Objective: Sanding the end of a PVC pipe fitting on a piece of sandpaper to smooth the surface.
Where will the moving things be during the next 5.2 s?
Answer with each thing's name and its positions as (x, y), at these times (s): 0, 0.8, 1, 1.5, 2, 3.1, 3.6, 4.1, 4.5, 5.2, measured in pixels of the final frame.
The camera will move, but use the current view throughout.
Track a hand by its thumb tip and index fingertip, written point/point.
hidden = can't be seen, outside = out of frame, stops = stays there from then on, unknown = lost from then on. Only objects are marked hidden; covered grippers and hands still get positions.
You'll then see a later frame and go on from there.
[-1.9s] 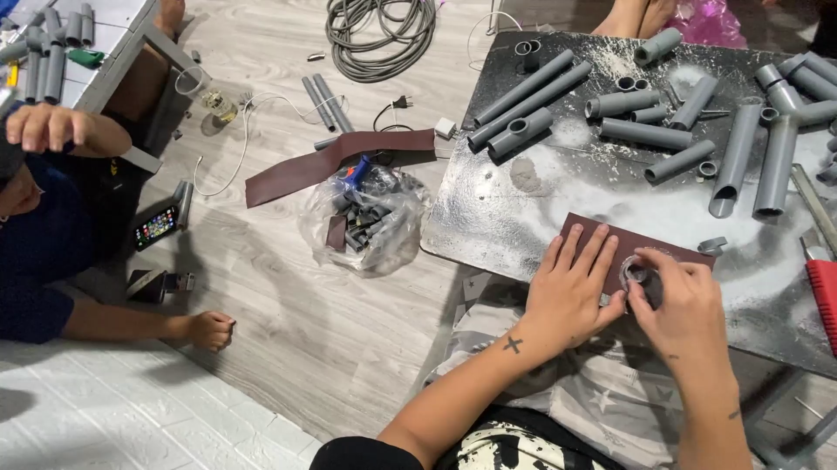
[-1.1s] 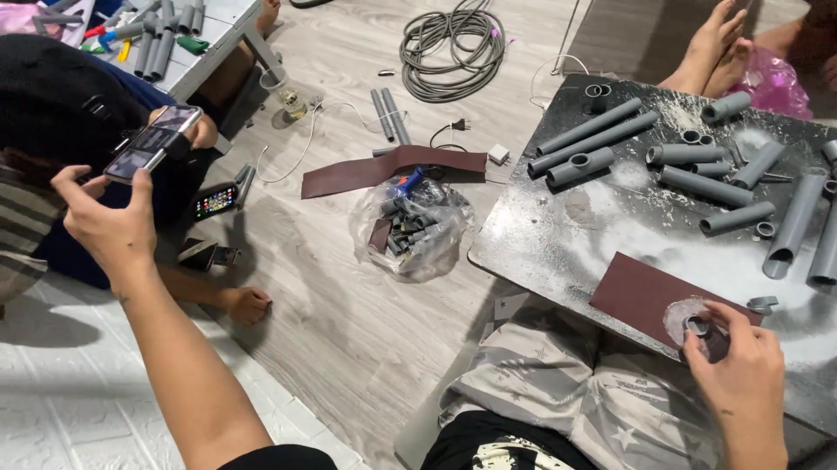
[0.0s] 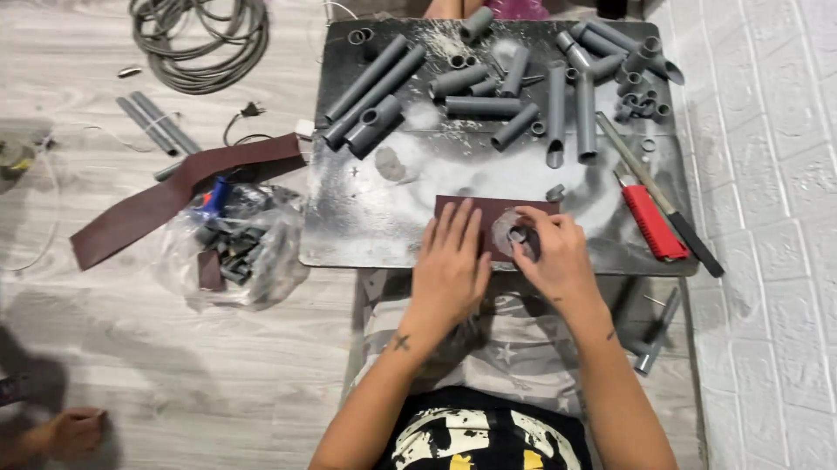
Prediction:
left hand: (487, 254)/(479, 210) (503, 251)/(490, 202) stops

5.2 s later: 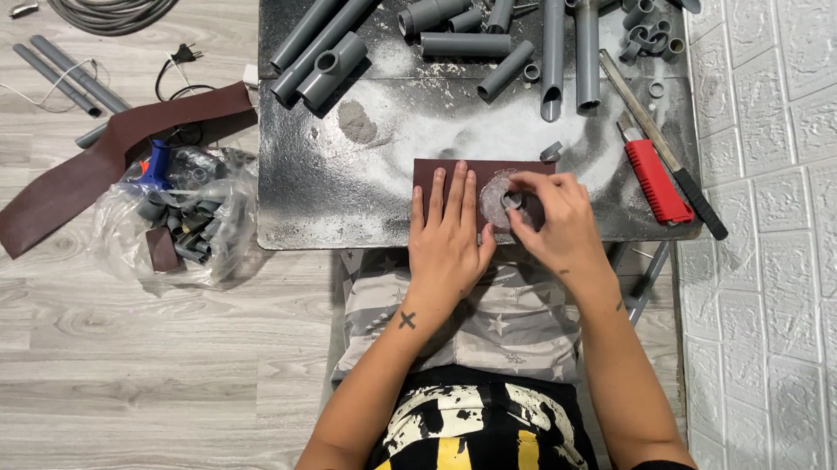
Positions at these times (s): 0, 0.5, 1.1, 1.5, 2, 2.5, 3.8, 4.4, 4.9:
short gray PVC ring: (513, 201) (512, 202) (505, 209) (494, 206) (496, 214) (501, 214) (508, 203) (495, 214) (492, 206)
right hand: (510, 211)/(509, 180) (510, 215)/(511, 181) (501, 219)/(495, 197) (503, 210)/(491, 201) (507, 211)/(502, 204) (517, 218)/(510, 207) (521, 212)/(511, 194) (511, 222)/(501, 203) (508, 218)/(499, 198)

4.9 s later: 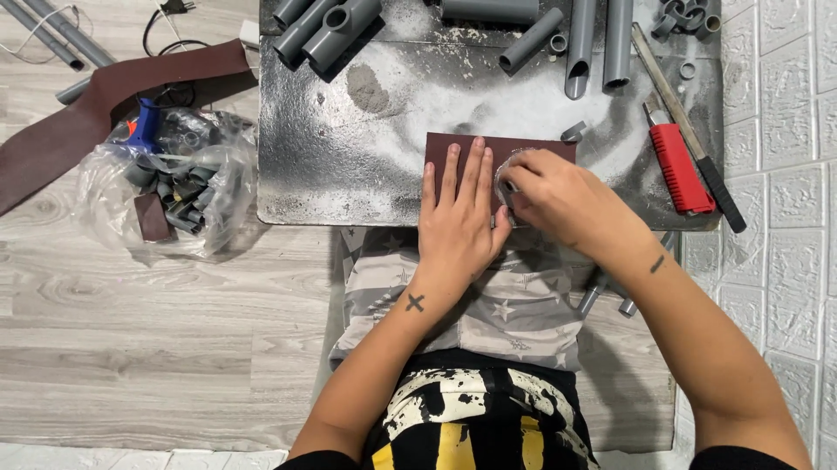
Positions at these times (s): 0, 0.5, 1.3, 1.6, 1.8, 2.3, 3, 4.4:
short gray PVC ring: (506, 187) (513, 176) (502, 177) (501, 188) (509, 167) (518, 162) (582, 189) (593, 218)
short gray PVC ring: (573, 132) (573, 132) (573, 132) (573, 132) (573, 132) (573, 132) (573, 132) (567, 208)
left hand: (502, 206)/(488, 149) (501, 206)/(488, 149) (499, 205)/(487, 147) (497, 203)/(485, 144) (495, 203)/(483, 143) (495, 202)/(483, 142) (492, 176)/(513, 151) (577, 219)/(594, 207)
right hand: (522, 200)/(514, 178) (526, 182)/(517, 169) (517, 189)/(509, 169) (513, 199)/(506, 179) (521, 182)/(514, 161) (519, 173)/(516, 153) (573, 196)/(578, 180) (600, 212)/(608, 211)

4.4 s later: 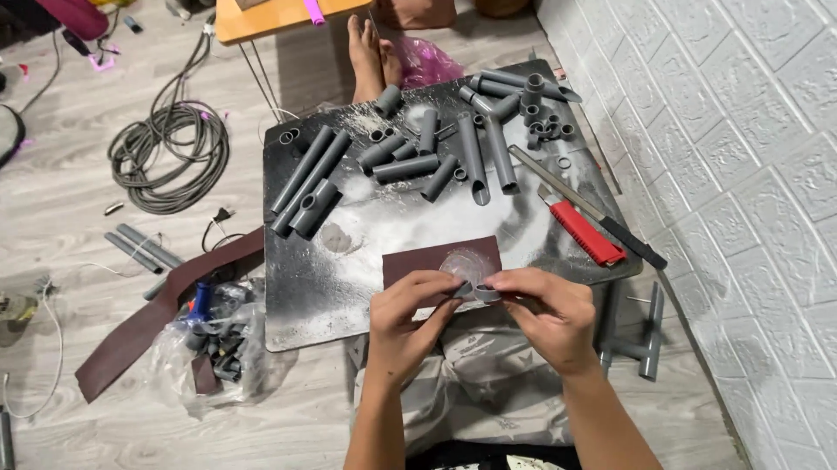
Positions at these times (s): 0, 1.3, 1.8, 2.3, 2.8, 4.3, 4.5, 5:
short gray PVC ring: (485, 292) (485, 295) (477, 285) (500, 260) (454, 260) (462, 258) (457, 270) (443, 273)
short gray PVC ring: (462, 289) (462, 297) (455, 291) (401, 238) (379, 231) stops
left hand: (463, 295)/(462, 284) (453, 308)/(454, 293) (452, 302)/(453, 285) (398, 244)/(404, 235) (435, 277)/(415, 241) (432, 280)/(415, 243) (448, 281)/(437, 245) (437, 273)/(438, 263)
right hand: (492, 287)/(491, 285) (475, 310)/(487, 273) (469, 301)/(471, 278) (504, 264)/(494, 254) (456, 268)/(449, 246) (462, 270)/(463, 247) (460, 276)/(461, 257) (451, 279)/(453, 262)

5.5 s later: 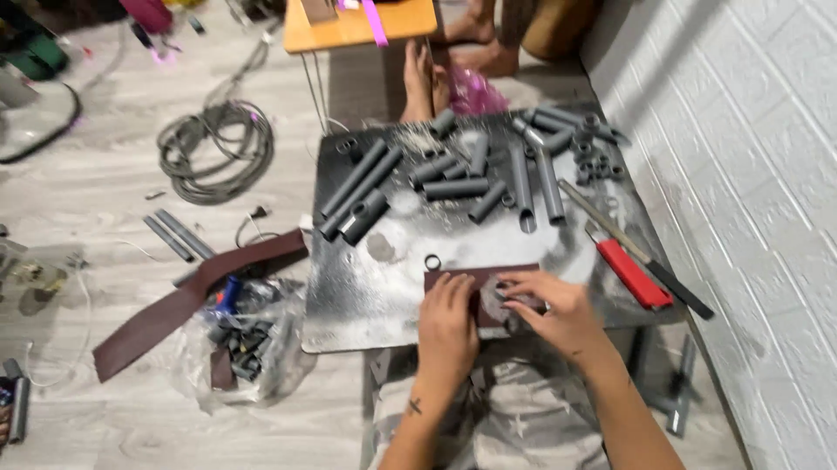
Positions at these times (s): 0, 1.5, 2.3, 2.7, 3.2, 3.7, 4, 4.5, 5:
left hand: (466, 308)/(473, 276) (492, 324)/(469, 273) stops
right hand: (505, 299)/(507, 296) (499, 301)/(491, 291) (499, 299)/(484, 283) (506, 314)/(491, 300) (507, 311)/(490, 299) (503, 296)/(485, 289) (506, 311)/(494, 302) (497, 301)/(484, 294) (498, 304)/(481, 296)

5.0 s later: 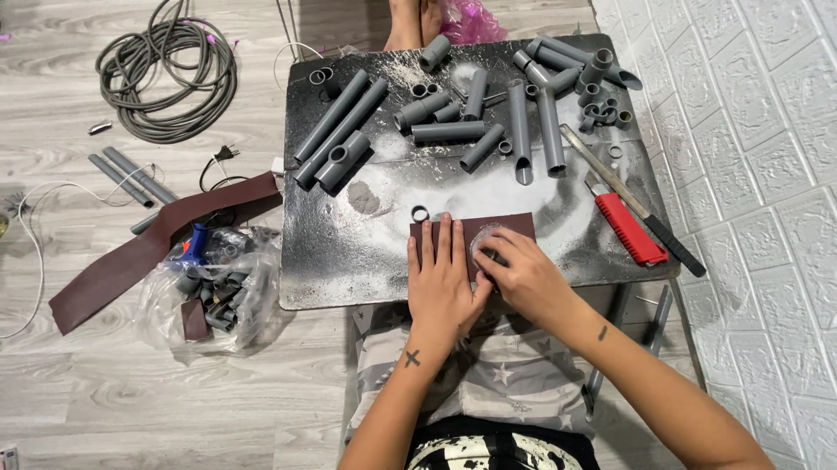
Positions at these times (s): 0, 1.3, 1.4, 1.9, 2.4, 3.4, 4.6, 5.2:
short gray PVC ring: (490, 255) (518, 254) (518, 251) (488, 238) (498, 239) (510, 249) (480, 248) (480, 269)
left hand: (479, 279)/(458, 222) (479, 283)/(457, 226) (479, 283)/(457, 226) (477, 283)/(455, 227) (479, 285)/(456, 227) (479, 286)/(455, 230) (483, 297)/(455, 238) (481, 298)/(453, 239)
right hand: (488, 261)/(471, 253) (524, 258)/(512, 244) (523, 251)/(512, 239) (492, 235)/(481, 231) (500, 237)/(492, 229) (511, 255)/(506, 241) (483, 249)/(474, 237) (486, 267)/(473, 260)

